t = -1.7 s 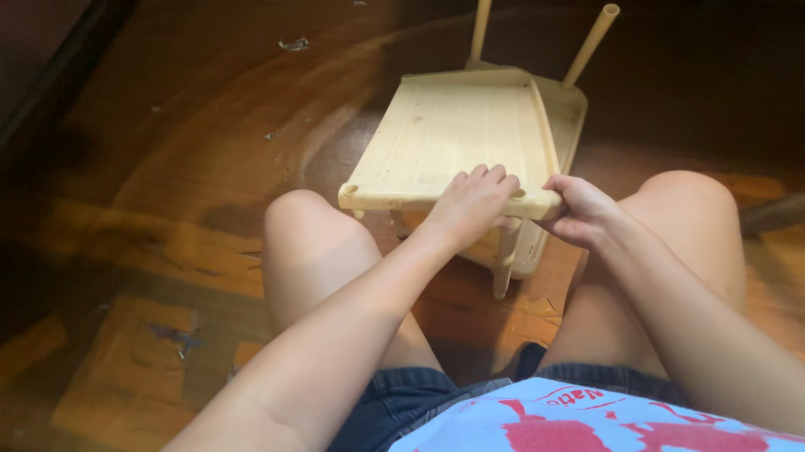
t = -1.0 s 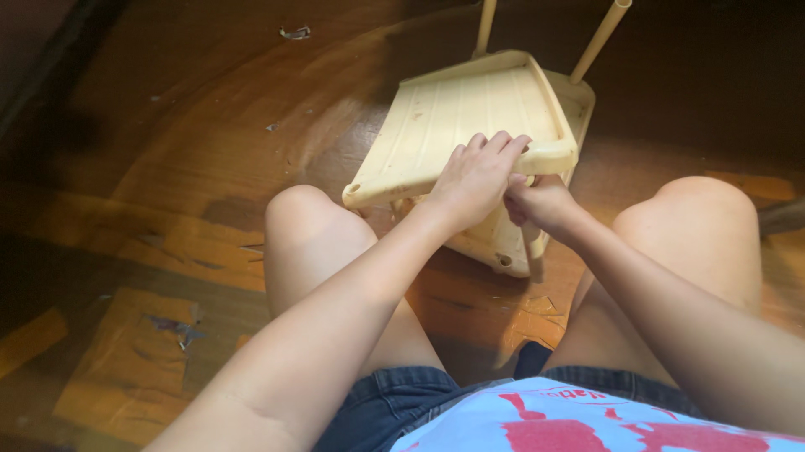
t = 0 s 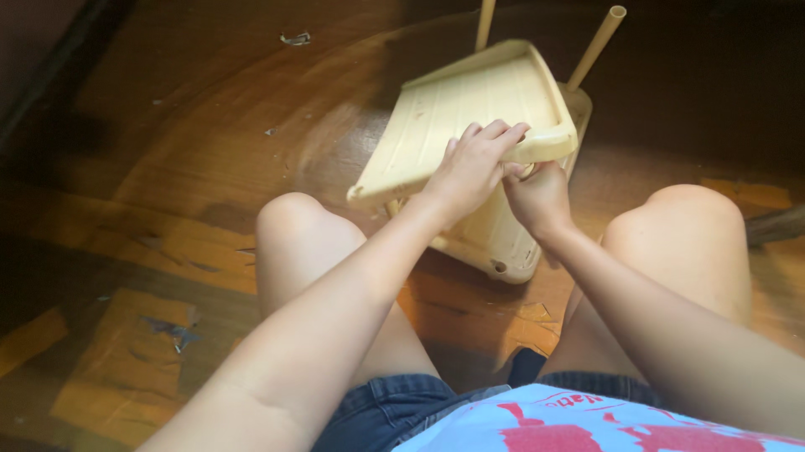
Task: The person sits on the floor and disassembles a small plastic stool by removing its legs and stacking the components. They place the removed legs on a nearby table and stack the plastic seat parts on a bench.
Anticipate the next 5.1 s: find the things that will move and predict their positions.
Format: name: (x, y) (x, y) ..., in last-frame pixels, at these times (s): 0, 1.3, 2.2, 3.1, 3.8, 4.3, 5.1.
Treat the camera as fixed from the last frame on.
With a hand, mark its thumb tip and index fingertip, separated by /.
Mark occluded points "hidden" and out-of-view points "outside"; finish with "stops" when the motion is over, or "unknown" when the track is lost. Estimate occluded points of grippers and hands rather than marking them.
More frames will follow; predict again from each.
cream plastic shelf tray: (465, 121) (465, 117) (457, 132) (480, 155) stops
cream plastic tube with red mark: (538, 211) (570, 194) (609, 156) (560, 121) hidden hidden hidden
left hand: (517, 170)/(526, 126) (507, 176)/(518, 135) (498, 177)/(498, 179) (497, 109)/(472, 136) unknown
right hand: (510, 163)/(508, 149) (566, 151)/(580, 146) (672, 81)/(676, 87) (674, 97)/(648, 109) unknown

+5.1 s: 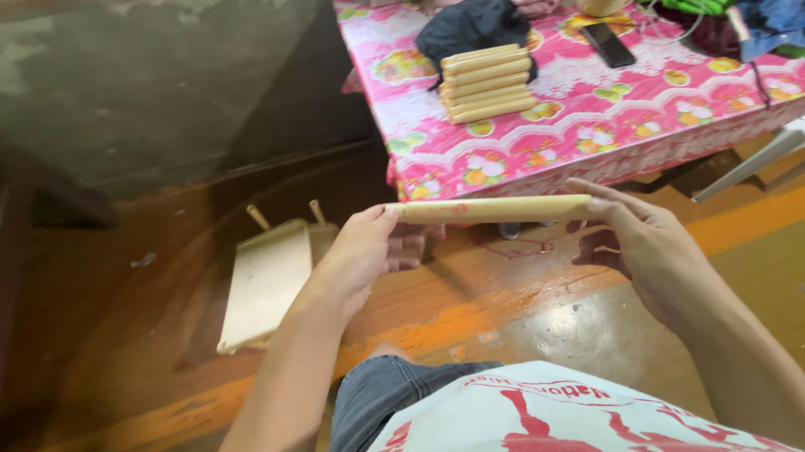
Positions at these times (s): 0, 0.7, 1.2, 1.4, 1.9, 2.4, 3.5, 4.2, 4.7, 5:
cream plastic tube with red mark: (491, 210) (517, 112) (509, 99) (507, 104) (496, 114) (493, 120) (498, 84) hidden hidden hidden
left hand: (398, 207)/(423, 217) (442, 113)/(447, 131) (455, 108)/(450, 108) (461, 111)/(457, 111) (454, 125)/(449, 129) (457, 139)/(446, 140) (443, 80)/(453, 74) (391, 141)/(398, 126) (332, 271)/(341, 245) (301, 356)/(308, 320)
right hand: (598, 205)/(571, 189) (589, 105)/(577, 100) (562, 100)/(562, 98) (556, 97)/(548, 103) (541, 107)/(534, 115) (537, 113)/(532, 110) (514, 63)/(500, 68) (461, 96)/(448, 109) (409, 187)/(388, 197) (374, 236)/(351, 244)

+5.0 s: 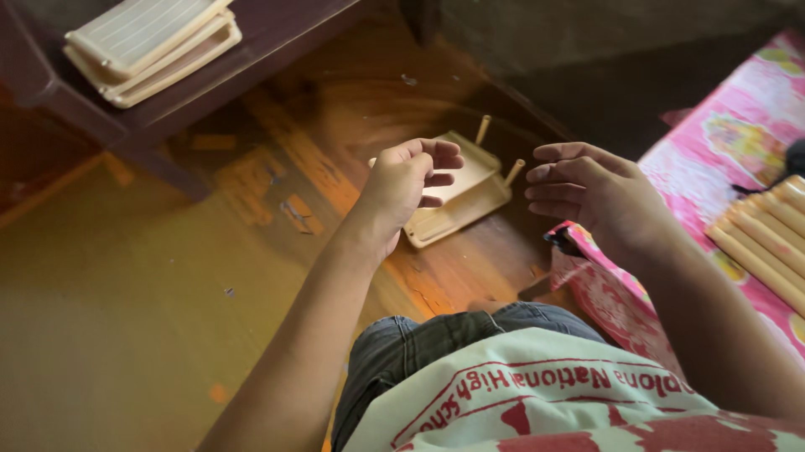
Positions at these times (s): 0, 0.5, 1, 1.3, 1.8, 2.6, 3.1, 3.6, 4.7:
cream plastic shelf tray: (450, 169) (450, 169) (450, 169) (450, 169) (450, 169) (450, 169) (448, 164) (451, 176) (412, 90)
left hand: (426, 166)/(456, 156) (369, 122)/(392, 113) (342, 50)/(363, 42) (324, 14)/(346, 8) (336, 26)/(354, 33) (398, 122)/(402, 131) (400, 165)/(400, 170) (399, 168)/(398, 171) (318, 114)/(327, 116)
right hand: (564, 165)/(540, 155) (490, 95)/(473, 95) (428, 28)/(417, 30) (407, 33)/(400, 34) (422, 69)/(419, 68) (469, 150)/(466, 150) (457, 201)/(463, 209) (463, 229)/(464, 231) (428, 172)/(442, 161)

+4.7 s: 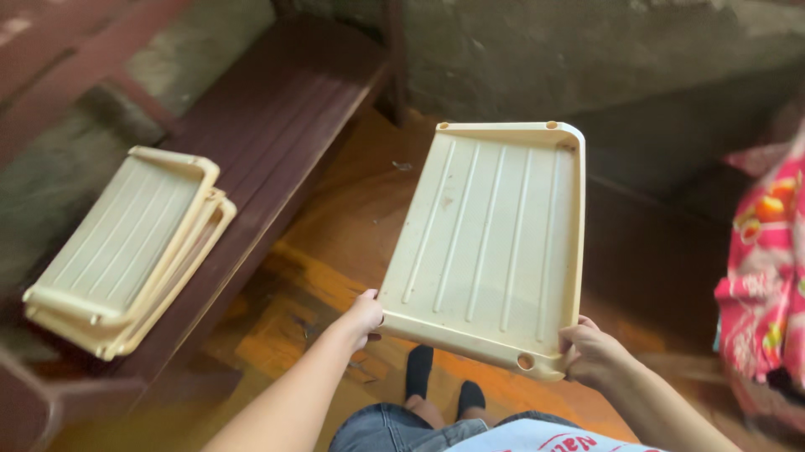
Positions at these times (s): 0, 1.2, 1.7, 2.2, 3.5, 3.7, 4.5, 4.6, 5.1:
cream plastic shelf tray: (491, 241) (363, 215) (252, 210) (231, 162) (238, 205) (235, 211) (94, 208) stops
left hand: (384, 302)/(390, 294) (246, 369)/(272, 361) (223, 330)/(223, 312) (151, 255)/(162, 253) (189, 321)/(196, 331) (195, 327)/(202, 334) (145, 200)/(160, 186) (139, 197)/(160, 183) (180, 203)/(209, 198)
right hand: (562, 345)/(560, 315) (475, 303)/(466, 278) (353, 283)/(344, 284) (319, 120)/(318, 138) (302, 203)/(301, 214) (307, 207)/(310, 223) (270, 145)/(252, 146) (281, 143)/(262, 145) (359, 178)/(338, 173)

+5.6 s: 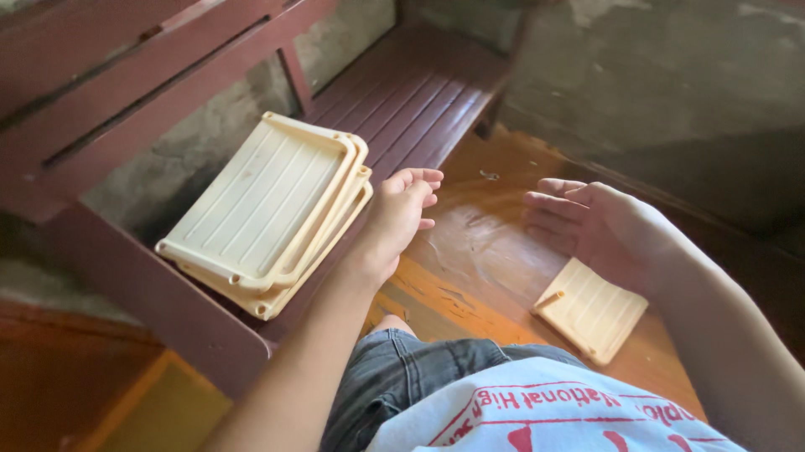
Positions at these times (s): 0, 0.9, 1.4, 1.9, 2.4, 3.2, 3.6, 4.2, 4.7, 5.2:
cream plastic base tray with legs: (594, 309) (594, 309) (594, 309) (594, 309) (594, 309) (594, 309) (594, 309) (594, 309) (570, 229) (565, 225)
left hand: (425, 185)/(440, 180) (466, 229)/(485, 235) (532, 306)/(549, 312) (577, 323)/(596, 328) (598, 282)/(613, 286) (545, 187)/(557, 191) (522, 215)/(526, 220) (512, 235)/(519, 228) (530, 244)/(534, 236) (529, 241)/(529, 235)
right hand: (568, 193)/(545, 187) (631, 330)/(613, 301) (769, 442)/(731, 398) outside outside/(783, 366) (641, 213)/(622, 211) (559, 222)/(554, 225) (523, 242)/(526, 236) (525, 251)/(531, 251) (527, 249)/(534, 247)

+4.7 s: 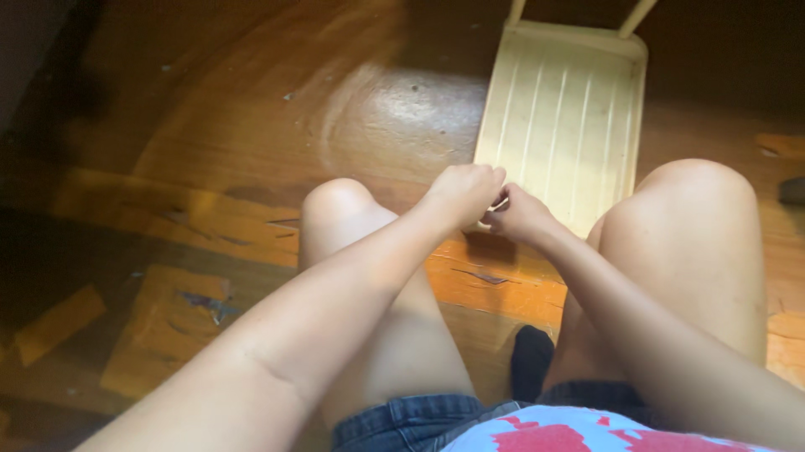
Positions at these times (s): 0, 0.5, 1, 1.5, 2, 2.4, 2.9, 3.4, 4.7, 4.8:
cream plastic tube: hidden hidden hidden hidden (475, 216) (489, 183) (521, 120) (644, 93) hidden hidden
cream plastic base tray with legs: (560, 136) (549, 134) (550, 140) (547, 143) (553, 149) (548, 175) stops
left hand: (487, 206)/(490, 186) (481, 201)/(478, 187) (478, 208)/(477, 197) (483, 208)/(481, 198) (492, 204)/(488, 185) (483, 166)/(466, 166) (433, 118)/(438, 142) (456, 78)/(467, 111) unknown
right hand: (479, 219)/(490, 210) (484, 223)/(494, 207) (497, 221)/(496, 210) (493, 228)/(488, 206) (480, 225)/(482, 209) (504, 172)/(501, 177) (575, 107)/(573, 112) outside unknown

